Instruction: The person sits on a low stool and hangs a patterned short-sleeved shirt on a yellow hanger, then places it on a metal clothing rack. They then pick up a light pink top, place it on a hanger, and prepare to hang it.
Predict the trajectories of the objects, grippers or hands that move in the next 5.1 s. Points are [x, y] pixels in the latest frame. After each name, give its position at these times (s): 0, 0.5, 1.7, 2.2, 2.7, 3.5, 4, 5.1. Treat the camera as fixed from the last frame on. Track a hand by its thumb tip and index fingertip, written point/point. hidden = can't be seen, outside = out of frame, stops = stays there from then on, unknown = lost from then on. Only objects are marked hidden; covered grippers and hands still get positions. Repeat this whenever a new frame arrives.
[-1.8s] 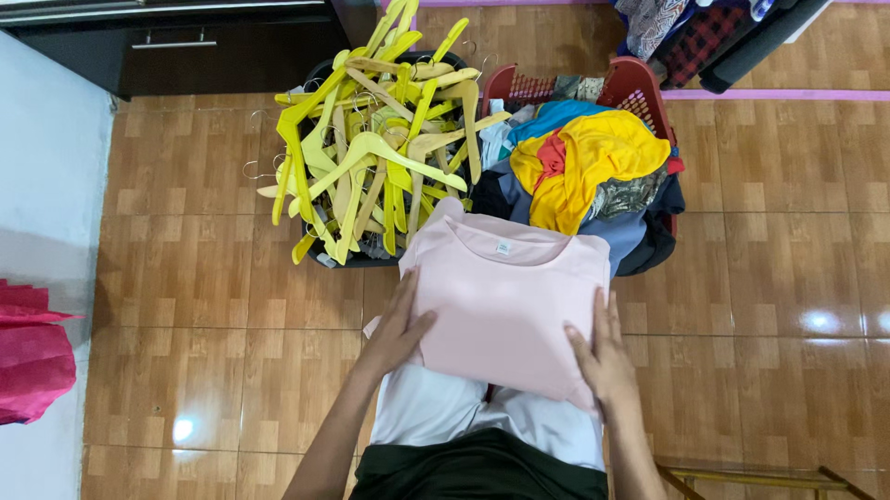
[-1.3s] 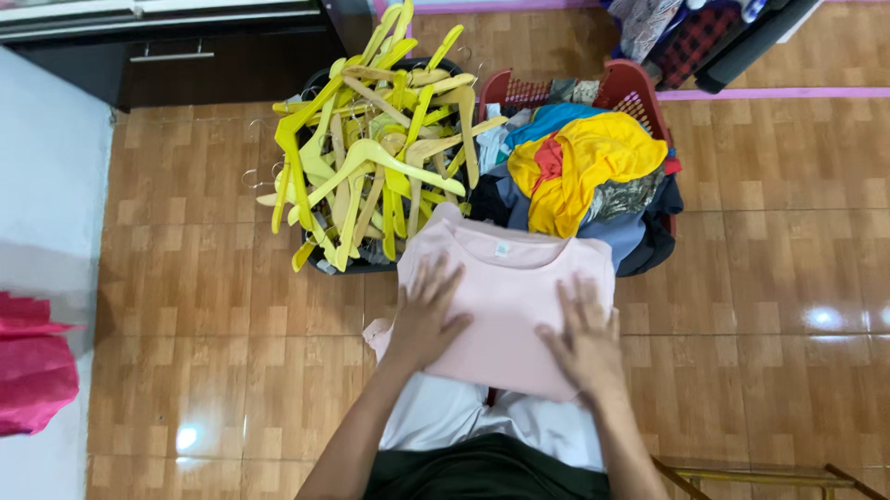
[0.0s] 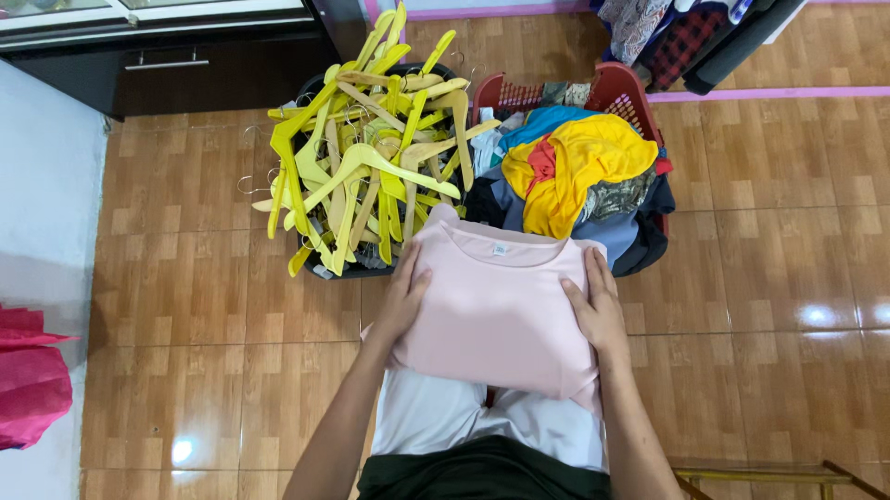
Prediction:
light pink top: [498, 306] [502, 307] [441, 304] [431, 300] [431, 300] [472, 311] [512, 335] [511, 331]
pale yellow hanger: [362, 156] [362, 156] [362, 156] [362, 156] [354, 163] [449, 158] [591, 215] [607, 211]
left hand: [428, 273]/[414, 241] [464, 292]/[444, 244] [387, 266]/[367, 227] [382, 205]/[378, 195] [369, 196]/[368, 192] [414, 202]/[412, 201] [488, 219]/[485, 215] [515, 208]/[508, 203]
right hand: [565, 282]/[591, 250] [560, 285]/[590, 251] [493, 257]/[502, 221] [418, 199]/[419, 167] [412, 200]/[421, 195] [493, 206]/[508, 202] [544, 233]/[552, 232] [613, 216]/[618, 219]

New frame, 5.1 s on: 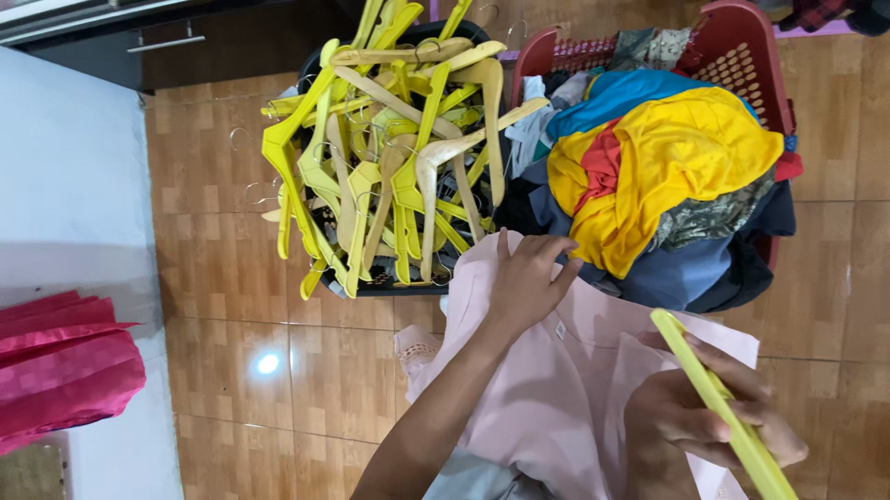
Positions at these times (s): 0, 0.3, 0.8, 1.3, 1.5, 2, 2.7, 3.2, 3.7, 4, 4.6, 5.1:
light pink top: [563, 389] [563, 390] [561, 393] [564, 397] [571, 392] [566, 387] [584, 382] [586, 400] [587, 405] [582, 397] [593, 420] [576, 431]
pale yellow hanger: [744, 437] [778, 452] [751, 438] [778, 443] [767, 427] [777, 418] outside [824, 426] [761, 369] [776, 367] [641, 336] [539, 371]
left hand: [579, 262]/[571, 250] [579, 263]/[570, 253] [575, 265]/[568, 252] [577, 268]/[570, 252] [577, 264]/[568, 249] [576, 265]/[569, 252] [572, 271]/[570, 260] [542, 326]/[545, 324] [519, 311]/[521, 305] [512, 302]/[515, 287] [545, 319]/[549, 319] [534, 397]/[524, 372]
right hand: [752, 421]/[756, 388] [734, 399]/[751, 381] [725, 408]/[746, 381] [757, 399]/[772, 385] [752, 405]/[760, 375] [747, 399]/[765, 377] [830, 320]/[842, 328] [858, 367]/[882, 374] [802, 370]/[826, 369] [849, 386]/outside [764, 389]/[803, 375] [631, 436]/[669, 431]

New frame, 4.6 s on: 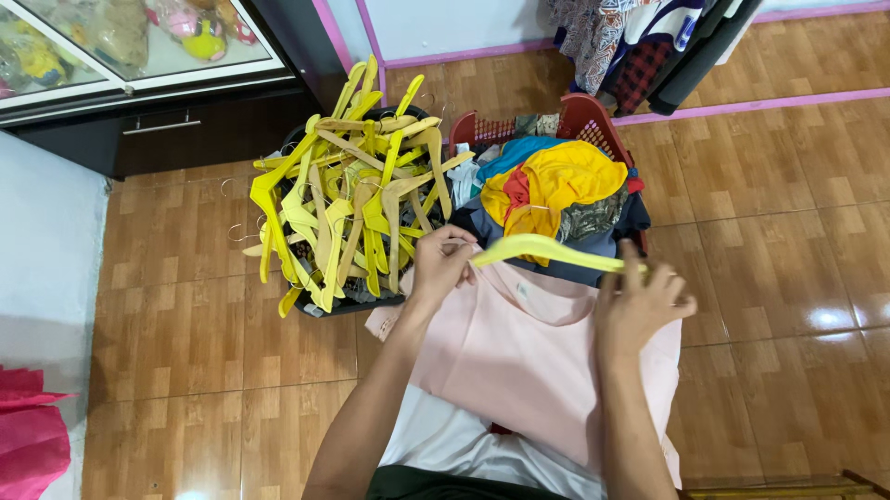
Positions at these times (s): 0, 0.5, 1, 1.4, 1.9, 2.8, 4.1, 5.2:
light pink top: [526, 354] [511, 356] [509, 357] [507, 353] [480, 331] [469, 333] [438, 317] [449, 298]
pale yellow hanger: [533, 246] [470, 270] [435, 285] [418, 294] [382, 288] [442, 304] [528, 340] [458, 336]
left hand: [472, 246]/[474, 245] [466, 272]/[458, 256] [428, 288]/[425, 283] [410, 290]/[407, 294] [373, 274]/[368, 283] [440, 308]/[428, 298] [540, 351]/[520, 331] [429, 339]/[450, 332]
right hand: [613, 271]/[625, 250] [538, 309]/[557, 293] [496, 346]/[502, 336] [551, 318]/[555, 324] [536, 391]/[534, 377] [541, 363]/[550, 369] [520, 354]/[537, 333] [474, 351]/[477, 331]

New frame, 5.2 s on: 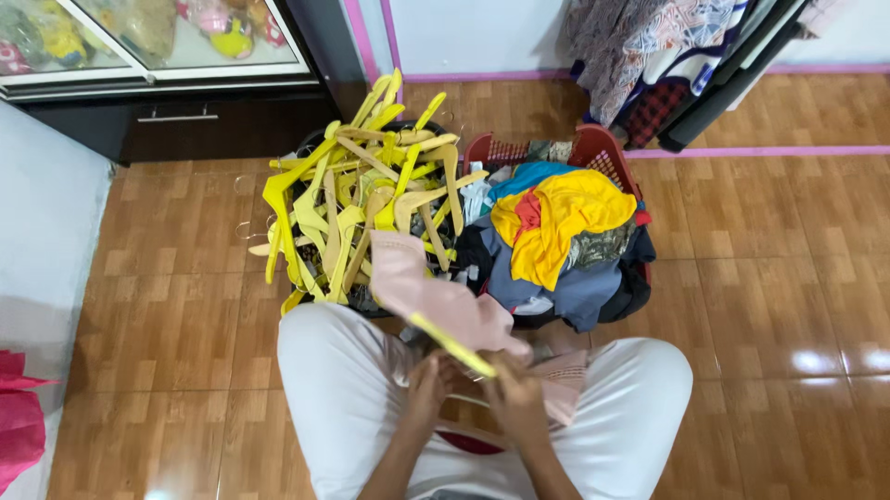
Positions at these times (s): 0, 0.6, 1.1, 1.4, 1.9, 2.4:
light pink top: [459, 317] [429, 326] [430, 324] [429, 327] [437, 329] [438, 331]
pale yellow hanger: [466, 356] [467, 356] [482, 353] [485, 355] [486, 353] [490, 361]
left hand: [435, 356]/[455, 351] [444, 350]/[464, 350] [463, 351]/[474, 347] [469, 355]/[477, 347] [469, 353]/[478, 348] [478, 358]/[486, 353]
right hand: [483, 373]/[487, 353] [493, 366]/[488, 336] [483, 392]/[494, 373] [504, 383]/[505, 380] [508, 380]/[503, 378] [507, 382]/[504, 372]

